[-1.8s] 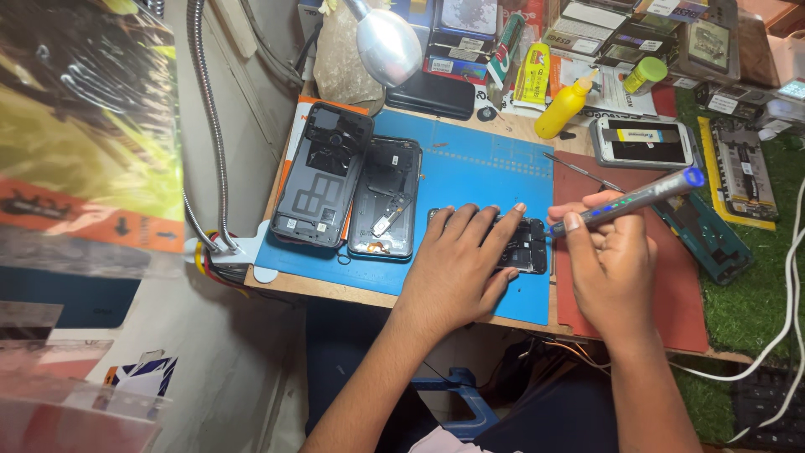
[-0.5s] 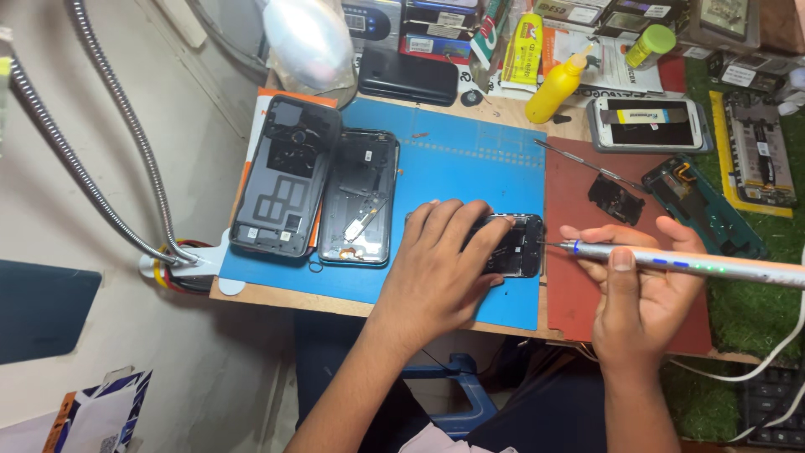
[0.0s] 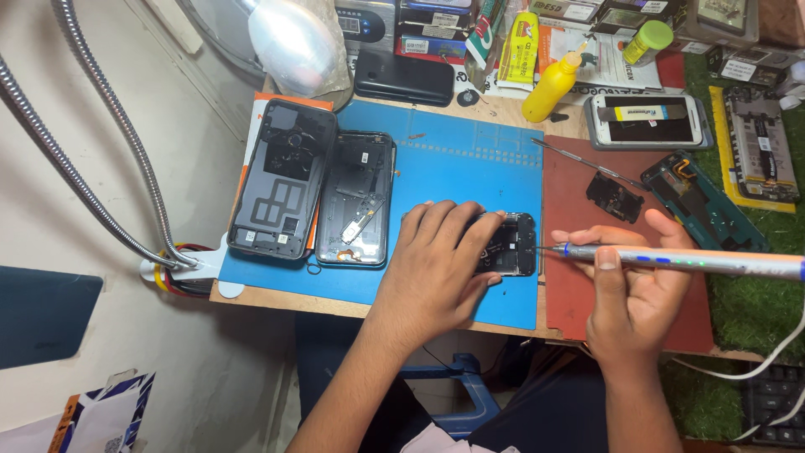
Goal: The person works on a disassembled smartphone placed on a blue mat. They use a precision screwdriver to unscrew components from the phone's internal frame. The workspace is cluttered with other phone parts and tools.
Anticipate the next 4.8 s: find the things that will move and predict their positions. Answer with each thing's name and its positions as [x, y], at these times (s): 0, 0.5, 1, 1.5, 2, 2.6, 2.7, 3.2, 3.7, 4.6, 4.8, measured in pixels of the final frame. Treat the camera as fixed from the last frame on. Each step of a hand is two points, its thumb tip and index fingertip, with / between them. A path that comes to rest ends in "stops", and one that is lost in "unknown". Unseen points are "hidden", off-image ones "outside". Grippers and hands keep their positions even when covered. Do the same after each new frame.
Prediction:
silver precision screwdriver with blue cap: [679, 259] [658, 248] [614, 214] [621, 210] [621, 208] [771, 208] outside outside outside [625, 200] [623, 199]
right hand: [605, 248]/[646, 215] [585, 247]/[623, 206] [555, 232]/[572, 200] [561, 232]/[581, 189] [561, 230]/[584, 185] [726, 200]/[773, 168] outside outside/[781, 212] outside/[785, 184] [566, 219]/[591, 166] [567, 219]/[594, 166]

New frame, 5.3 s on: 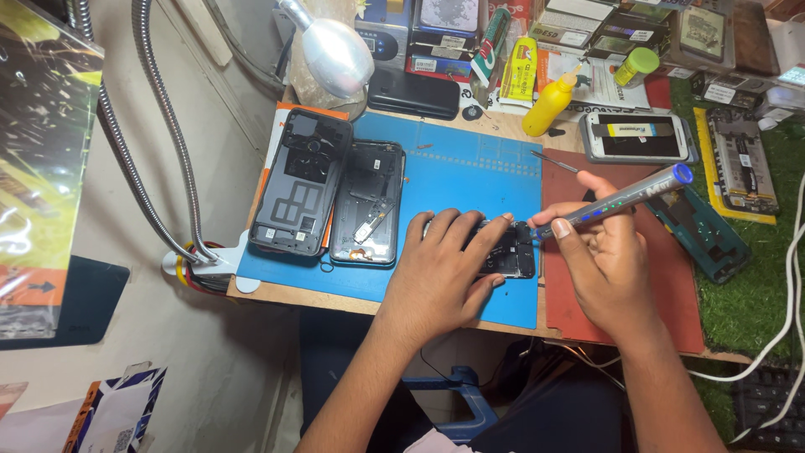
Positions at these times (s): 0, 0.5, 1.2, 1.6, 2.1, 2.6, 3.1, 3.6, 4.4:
silver precision screwdriver with blue cap: [613, 204] [601, 197] [607, 200] [655, 269] [654, 295] [645, 293] [641, 286] [638, 281] [617, 224]
right hand: [560, 223]/[580, 178] [547, 219]/[567, 193] [550, 214]/[570, 198] [600, 252]/[629, 242] [606, 272]/[632, 270] [585, 271]/[613, 264] [578, 267]/[604, 257] [580, 265]/[604, 255] [552, 237]/[567, 218]

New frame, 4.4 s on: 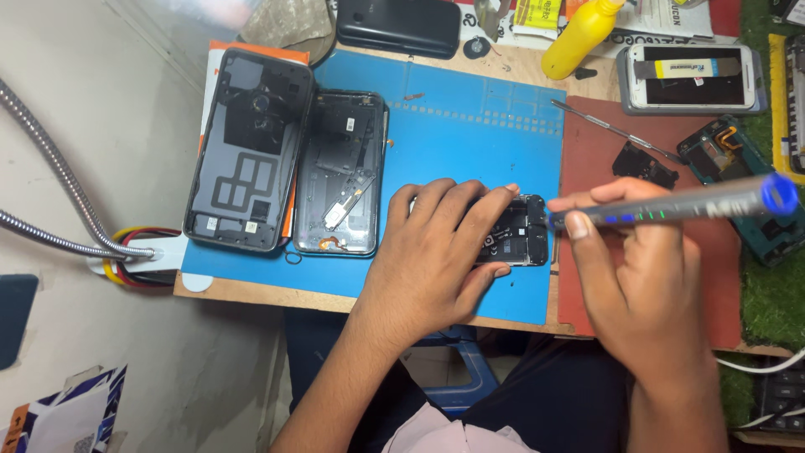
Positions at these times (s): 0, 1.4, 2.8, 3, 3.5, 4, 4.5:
silver precision screwdriver with blue cap: [673, 208] [698, 231] [659, 228] [661, 228] [658, 226] [677, 199] [679, 201]
opened black smartphone with exposed battery: [474, 229] [476, 231] [486, 216] [488, 216] [487, 216] [483, 219] [477, 228]
left hand: [510, 272]/[509, 183] [504, 274]/[513, 197] [517, 257]/[505, 196] [517, 257]/[505, 196] [516, 257]/[503, 192] [516, 262]/[505, 185] [511, 272]/[503, 187]
right hand: [579, 220]/[602, 194] [674, 221]/[708, 212] [660, 226]/[673, 220] [655, 224]/[672, 217] [637, 220]/[666, 215] [617, 196]/[663, 175] [609, 197]/[650, 170]

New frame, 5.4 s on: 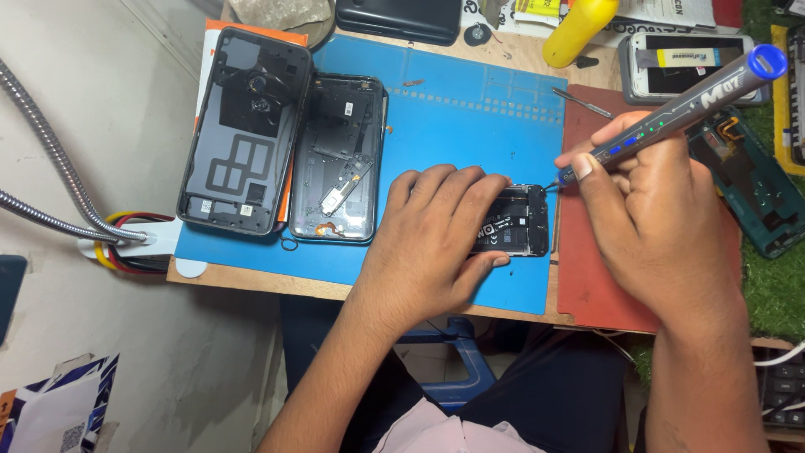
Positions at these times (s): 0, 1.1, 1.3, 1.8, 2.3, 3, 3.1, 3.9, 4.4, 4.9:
silver precision screwdriver with blue cap: [667, 122] [707, 127] [761, 160] outside outside [790, 234] [795, 234] [694, 162] [682, 160] [646, 128]
right hand: [584, 158]/[602, 141] [618, 153]/[642, 135] [751, 153]/[750, 140] outside outside [755, 235]/[789, 206] [759, 232]/[796, 201] [608, 180]/[634, 142] [600, 182]/[625, 145] [574, 164]/[598, 143]

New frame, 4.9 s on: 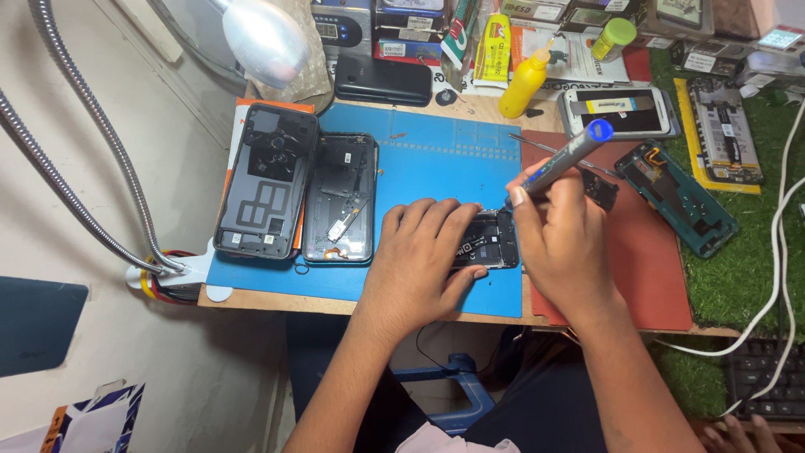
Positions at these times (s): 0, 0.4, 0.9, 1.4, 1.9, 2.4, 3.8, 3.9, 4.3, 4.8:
silver precision screwdriver with blue cap: [562, 161] [530, 162] [548, 160] [566, 161] [570, 163] [644, 168] [776, 184] outside outside [695, 221]
right hand: [517, 192]/[531, 175] [502, 190]/[516, 174] [510, 191]/[524, 169] [526, 187]/[534, 168] [529, 189]/[536, 169] [587, 180]/[606, 155] [722, 176]/[743, 165] [784, 175]/outside outside [661, 233]/[670, 213]

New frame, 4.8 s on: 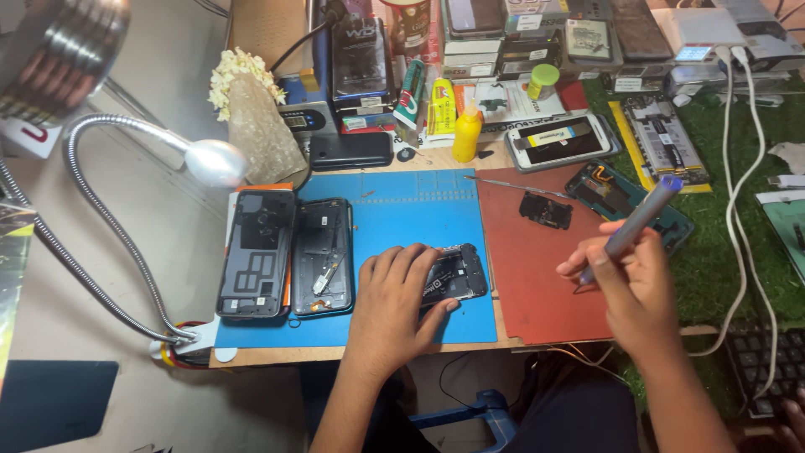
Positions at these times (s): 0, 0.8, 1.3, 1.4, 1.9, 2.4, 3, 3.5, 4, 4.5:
silver precision screwdriver with blue cap: [629, 232] [572, 229] [542, 228] [541, 228] [517, 234] [499, 220] [501, 226] [663, 191] [597, 233] [553, 252]
right hand: [601, 246]/[608, 227] [548, 247]/[568, 208] [508, 252]/[536, 202] [507, 252]/[535, 203] [481, 258]/[502, 233] [478, 253]/[485, 224] [480, 257]/[486, 232] [627, 214]/[644, 185] [599, 258]/[611, 236] [569, 274]/[570, 253]

